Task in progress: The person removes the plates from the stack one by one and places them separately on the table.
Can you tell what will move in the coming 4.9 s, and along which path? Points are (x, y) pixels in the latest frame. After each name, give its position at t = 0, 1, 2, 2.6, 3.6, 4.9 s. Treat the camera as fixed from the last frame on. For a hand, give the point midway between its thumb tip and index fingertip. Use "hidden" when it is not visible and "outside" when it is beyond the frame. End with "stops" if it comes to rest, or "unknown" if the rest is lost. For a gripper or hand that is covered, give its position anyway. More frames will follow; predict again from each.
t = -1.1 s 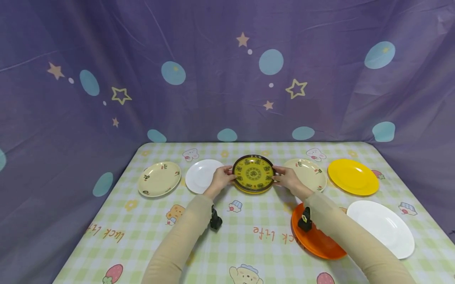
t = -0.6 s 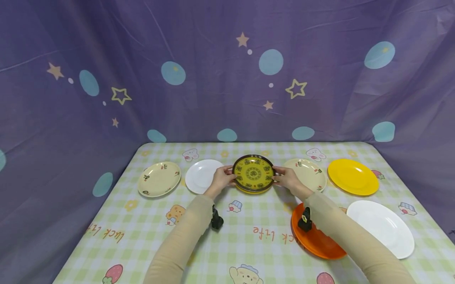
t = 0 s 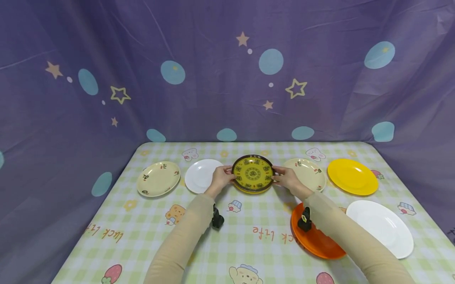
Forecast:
yellow patterned plate with brown rim: (252, 173) (251, 173) (245, 174) (241, 176) (231, 184) (204, 198)
left hand: (229, 172) (226, 171) (220, 168) (216, 170) (207, 173) (182, 181)

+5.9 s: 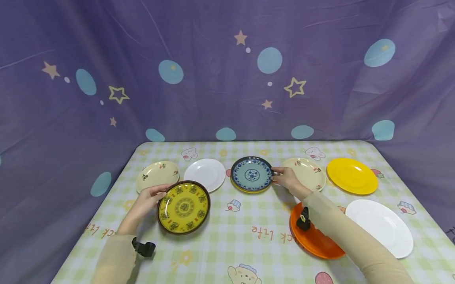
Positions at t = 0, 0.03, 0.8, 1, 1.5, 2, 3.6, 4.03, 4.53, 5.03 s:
yellow patterned plate with brown rim: (184, 207) (183, 207) (168, 213) (164, 215) (153, 221) (147, 225) hidden (141, 228) stops
left hand: (163, 188) (163, 189) (147, 195) (143, 197) (132, 203) (126, 207) unknown

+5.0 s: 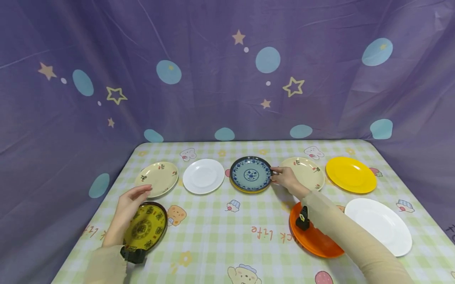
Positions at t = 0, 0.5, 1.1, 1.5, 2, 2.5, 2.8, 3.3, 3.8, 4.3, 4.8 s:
left hand: (144, 189) (172, 180) (201, 174) (212, 172) (219, 171) (225, 171) stops

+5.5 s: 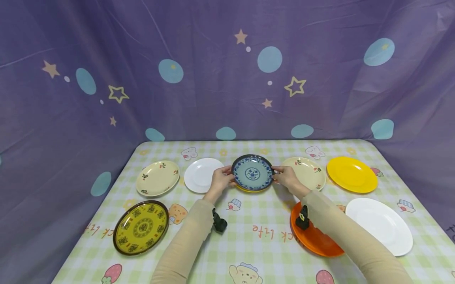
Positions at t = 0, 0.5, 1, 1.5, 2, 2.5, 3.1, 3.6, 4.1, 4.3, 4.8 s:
blue floral plate with dark rim: (252, 173) (249, 173) (245, 173) (242, 177) (238, 182) (230, 188) (221, 204) (212, 212) (203, 219) (201, 221) (199, 223)
left hand: (228, 173) (224, 173) (220, 174) (215, 175) (210, 178) (204, 180) (197, 189) (192, 194) (186, 198) (185, 199) (184, 202)

